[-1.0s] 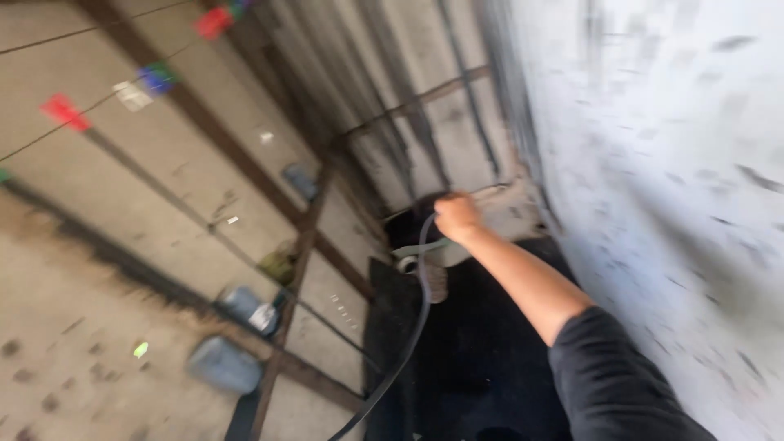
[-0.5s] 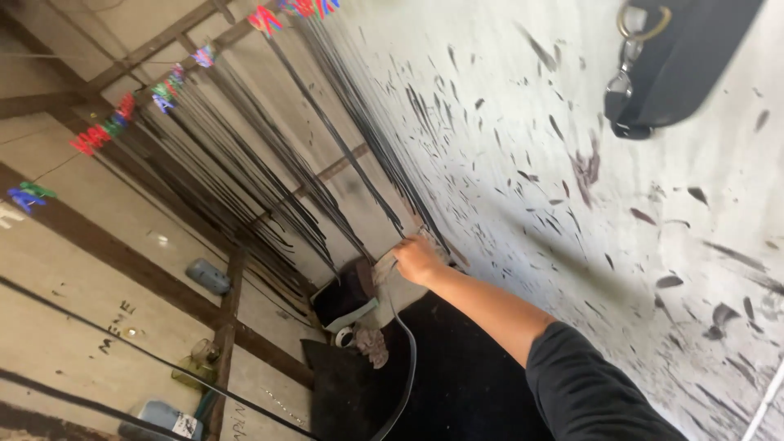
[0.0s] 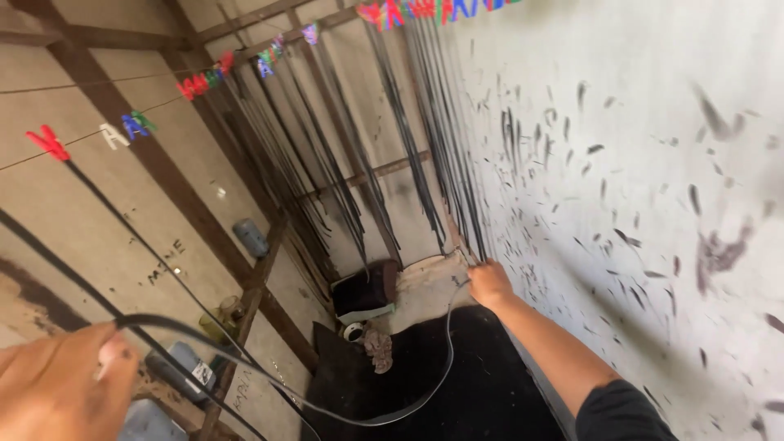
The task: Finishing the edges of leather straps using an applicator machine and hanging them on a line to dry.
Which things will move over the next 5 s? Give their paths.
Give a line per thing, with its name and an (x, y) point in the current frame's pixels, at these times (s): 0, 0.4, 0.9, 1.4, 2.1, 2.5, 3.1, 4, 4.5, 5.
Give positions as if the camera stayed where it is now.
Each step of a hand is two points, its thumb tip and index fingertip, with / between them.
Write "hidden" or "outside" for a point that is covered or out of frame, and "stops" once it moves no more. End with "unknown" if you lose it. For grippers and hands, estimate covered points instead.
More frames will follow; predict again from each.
long black leather strap: (349, 420) (332, 363) (335, 302) (357, 250) (333, 213) (321, 212) (273, 200) (217, 181) (205, 174) (203, 170)
green plastic clothespin: (143, 121) (143, 121) (143, 121) (143, 121) (143, 121) (143, 121) (116, 91) (111, 90) (135, 88) (141, 93)
left hand: (111, 343)/(115, 332) (124, 260)/(133, 291) (206, 206)/(220, 217) (310, 194)/(301, 185) (313, 178)/(310, 179) (299, 179)/(295, 177) (146, 109)/(148, 105) (121, 97)/(100, 89) (142, 79)/(122, 82) (139, 80)/(133, 87)
right hand: (470, 282)/(473, 283) (483, 301)/(484, 304) (492, 327)/(493, 331) (433, 276)/(433, 276) (323, 181)/(332, 184) (309, 182)/(319, 185) (255, 168)/(254, 161) (173, 145)/(170, 142) (158, 135)/(155, 131) (155, 128)/(153, 125)

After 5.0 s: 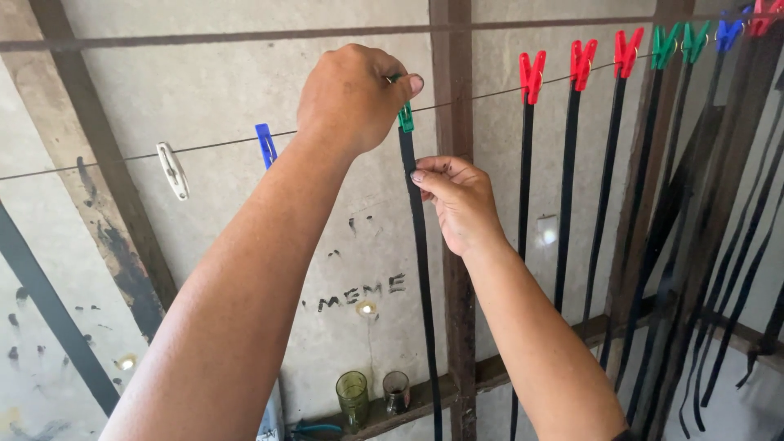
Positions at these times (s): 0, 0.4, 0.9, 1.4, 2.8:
long black leather strap: (425, 292) (426, 288) (417, 284) (439, 272) (472, 266)
green plastic clothespin: (404, 110) (403, 111) (402, 112) (432, 101) (482, 84)
left hand: (417, 79)/(406, 91) (418, 84)/(406, 98) (422, 91)/(401, 90) (455, 80)/(425, 76) (505, 73)/(465, 94)
right hand: (417, 175)/(420, 166) (414, 170)/(419, 159) (416, 183)/(415, 173) (436, 348)/(444, 320) (468, 421)/(476, 402)

